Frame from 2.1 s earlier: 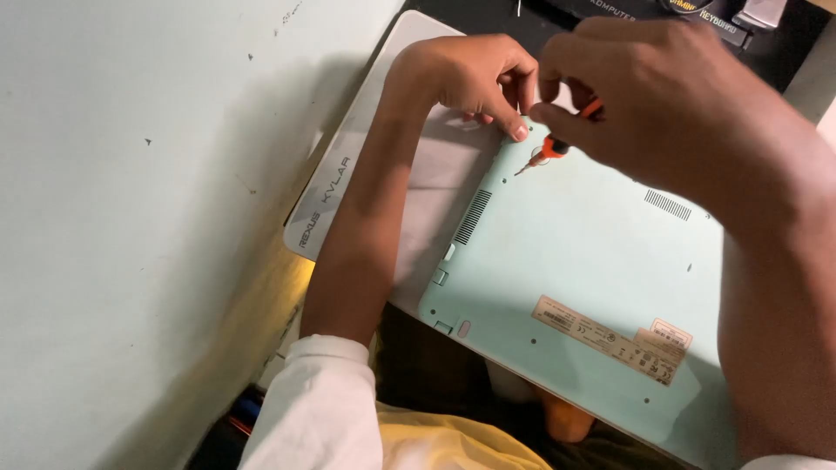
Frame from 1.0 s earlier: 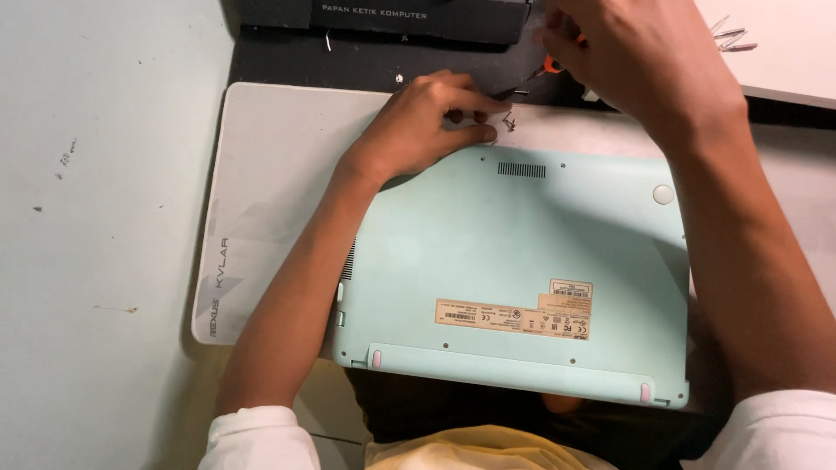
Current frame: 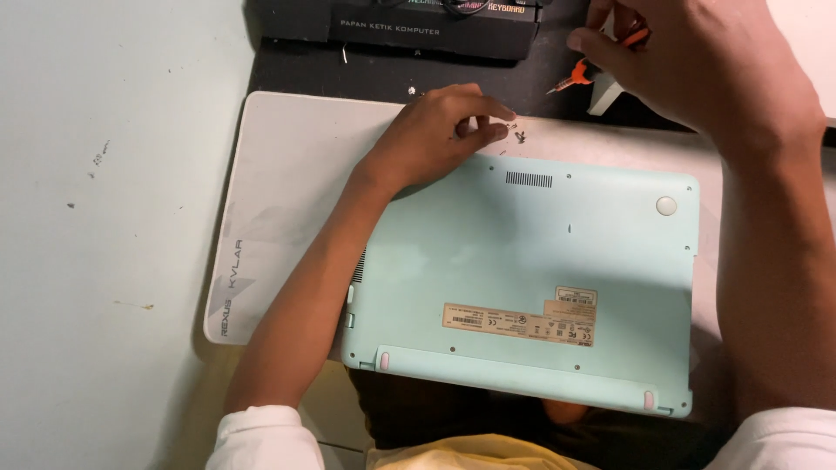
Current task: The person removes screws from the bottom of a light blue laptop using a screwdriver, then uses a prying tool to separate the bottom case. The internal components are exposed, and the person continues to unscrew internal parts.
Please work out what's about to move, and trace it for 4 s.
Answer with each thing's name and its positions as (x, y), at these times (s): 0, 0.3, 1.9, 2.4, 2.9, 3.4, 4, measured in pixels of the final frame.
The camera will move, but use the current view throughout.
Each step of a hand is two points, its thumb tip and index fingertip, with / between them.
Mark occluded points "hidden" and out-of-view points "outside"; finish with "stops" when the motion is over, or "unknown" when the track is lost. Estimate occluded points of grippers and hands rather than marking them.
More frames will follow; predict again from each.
light blue laptop: (522, 278) (522, 278) (522, 278) (514, 292) (540, 299) (559, 305) (537, 301)
orange and black screwdriver: (601, 60) (630, 83) hidden hidden outside outside (708, 343)
left hand: (499, 133)/(510, 122) (490, 158)/(485, 152) (454, 110)/(459, 104) (419, 215)/(438, 159) (478, 178)/(464, 165) (526, 191)/(505, 174) (487, 230)/(457, 189)
right hand: (590, 47)/(617, 33) (609, 41)/(633, 31) unknown

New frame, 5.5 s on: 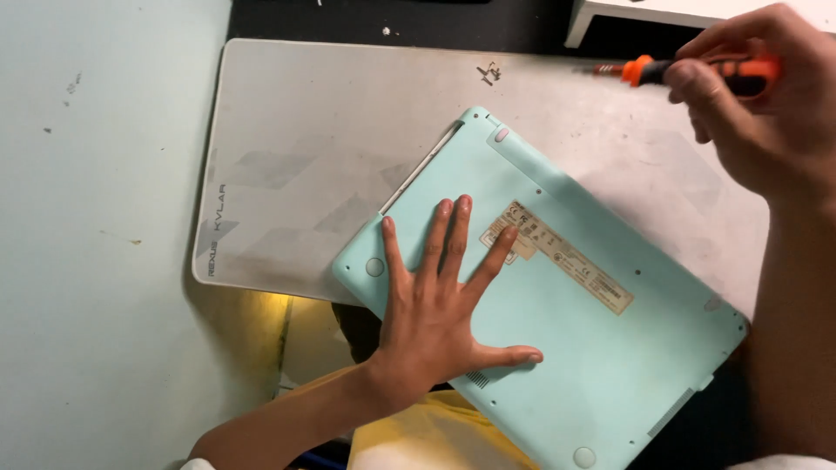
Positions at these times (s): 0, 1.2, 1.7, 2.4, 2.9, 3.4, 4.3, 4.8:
light blue laptop: (542, 298) (561, 314) (554, 314) stops
orange and black screwdriver: (679, 73) (520, 112) (486, 120) (500, 104) (504, 97) (506, 95) (499, 97) (506, 95)
left hand: (538, 361)/(510, 227) (474, 150)/(489, 144) (466, 153)/(468, 150) (471, 150)/(481, 143) (474, 148)/(470, 144) (470, 148)/(480, 142) stops
right hand: (670, 74)/(700, 44) (515, 111)/(534, 94) (494, 118)/(509, 93) (488, 85)/(526, 85) (482, 121)/(494, 56) (501, 90)/(511, 72) (491, 110)/(494, 75) (474, 106)/(512, 73)

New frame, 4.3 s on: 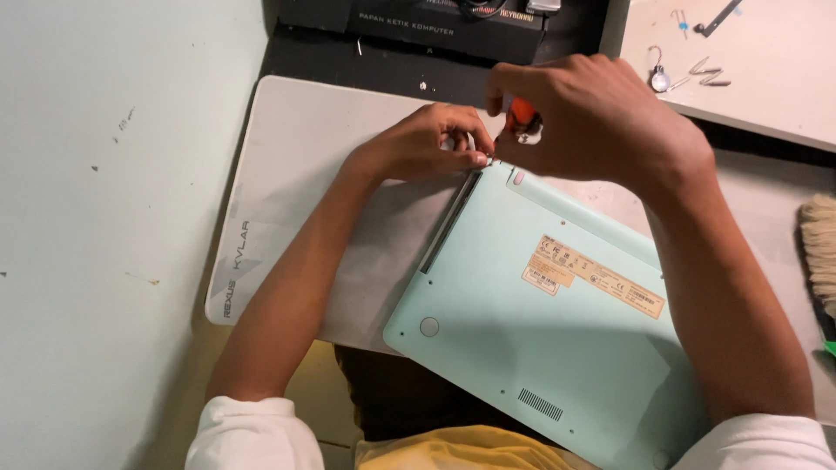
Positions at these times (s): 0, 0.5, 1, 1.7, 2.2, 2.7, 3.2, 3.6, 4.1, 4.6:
right hand: (509, 132)/(511, 103) (495, 127)/(527, 101) (507, 131)/(524, 97) (529, 115)/(525, 82) (527, 127)/(521, 101) (523, 131)/(518, 112) (525, 131)/(520, 115) (524, 131)/(520, 112) (520, 130)/(518, 112) (516, 129)/(517, 114)

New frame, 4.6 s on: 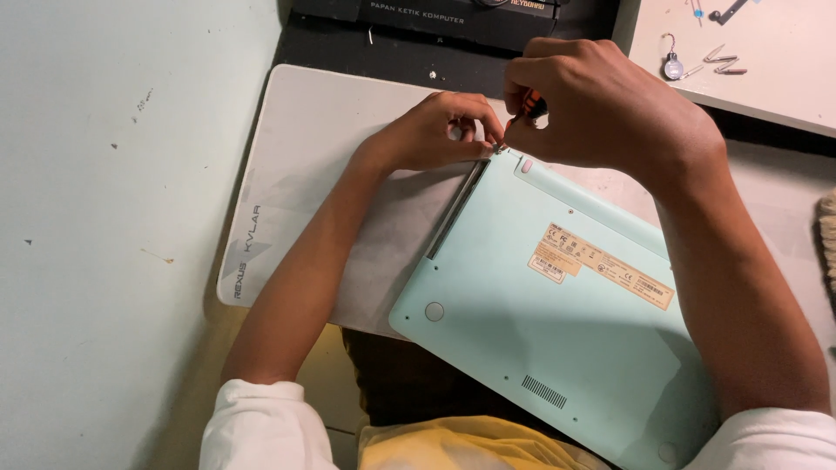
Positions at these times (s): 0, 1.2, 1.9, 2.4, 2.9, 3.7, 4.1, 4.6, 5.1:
orange and black screwdriver: (529, 108) (521, 109) (526, 108) (554, 87) (659, 38) (667, 119) (651, 141) (620, 182) (617, 184)
left hand: (488, 157)/(497, 148) (486, 156)/(491, 148) (487, 156)/(496, 146) (495, 154)/(492, 152) (465, 132)/(471, 136) (479, 80)/(456, 95) (522, 89)/(504, 95) (524, 104)/(516, 108) (552, 193)/(558, 189)
right hand: (528, 120)/(530, 106) (498, 117)/(511, 97) (516, 106)/(531, 80) (552, 72)/(557, 62) (654, 38)/(679, 7) (658, 94)/(680, 99) (644, 117)/(665, 112) (606, 162)/(622, 153) (610, 160)/(623, 139)

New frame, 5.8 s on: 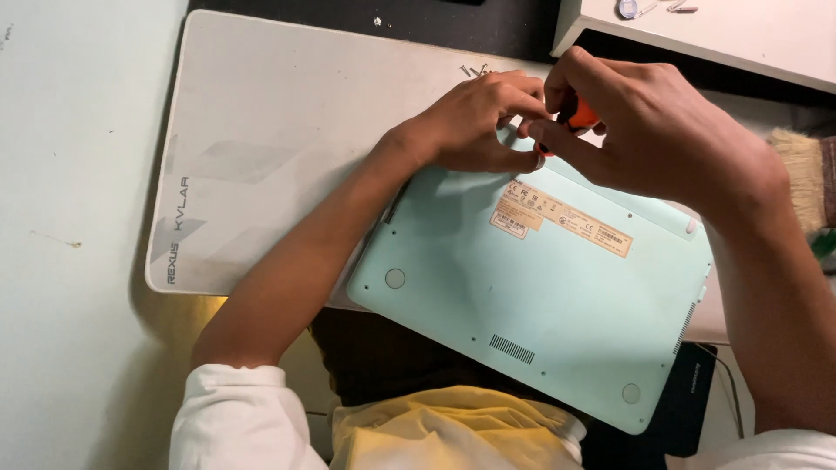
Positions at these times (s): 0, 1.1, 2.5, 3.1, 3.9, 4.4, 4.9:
orange and black screwdriver: (564, 127) (566, 127) (549, 136) (570, 128) (568, 140) (551, 131) (548, 133)
left hand: (534, 162)/(532, 149) (537, 165)/(535, 154) (507, 142)/(522, 139) (523, 144)/(534, 146) (522, 150)/(512, 147) (509, 147)/(499, 146) (505, 145)/(496, 150)
right hand: (536, 129)/(569, 100) (579, 116)/(600, 111) (561, 148)/(558, 117) (565, 142)/(583, 94) (560, 158)/(559, 112) (535, 128)/(575, 108) (535, 134)/(555, 113)

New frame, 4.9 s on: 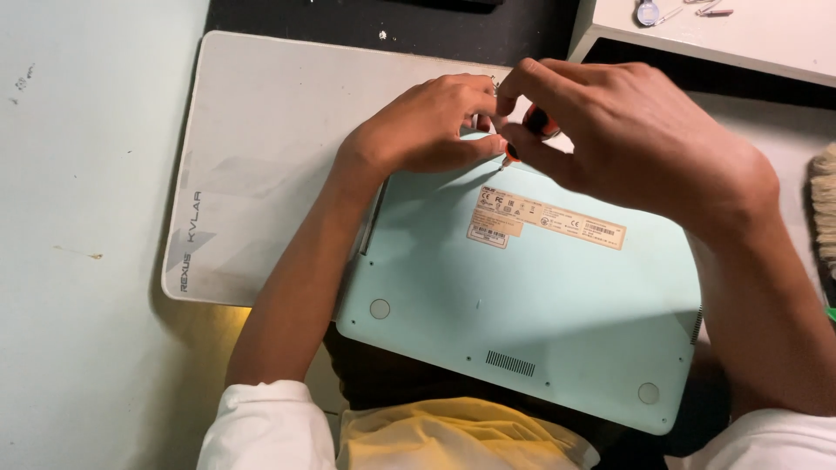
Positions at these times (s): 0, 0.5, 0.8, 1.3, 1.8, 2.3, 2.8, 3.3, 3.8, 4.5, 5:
light blue laptop: (528, 282) (528, 285) (528, 286) (525, 284) (523, 281) (521, 278) (518, 263) (517, 261) (522, 267) stops
orange and black screwdriver: (530, 132) (526, 137) (524, 138) (522, 139) (512, 135) (527, 141) (507, 145) (508, 133) (584, 116) (712, 185) (692, 197)
small metal screw: (500, 170) (500, 171) (501, 172) (501, 174) (495, 170) (484, 173) (483, 171) (482, 168) (517, 137) hidden hidden
left hand: (497, 142)/(489, 147) (496, 145)/(496, 134) (500, 152)/(498, 138) (487, 152)/(502, 148) (485, 131)/(491, 134) (488, 125)/(503, 137) (481, 125)/(498, 133) (494, 132)/(489, 138) (513, 143)/(510, 142) (480, 70)/(474, 84) (527, 126)/(499, 128)
right hand: (517, 133)/(537, 111) (501, 154)/(535, 102) (500, 155)/(540, 112) (493, 124)/(550, 115) (510, 147)/(528, 112) (501, 136)/(544, 132) (497, 169)/(520, 113) (474, 145)/(510, 112) (598, 107)/(602, 92) (746, 162)/(739, 165) (703, 179)/(714, 185)

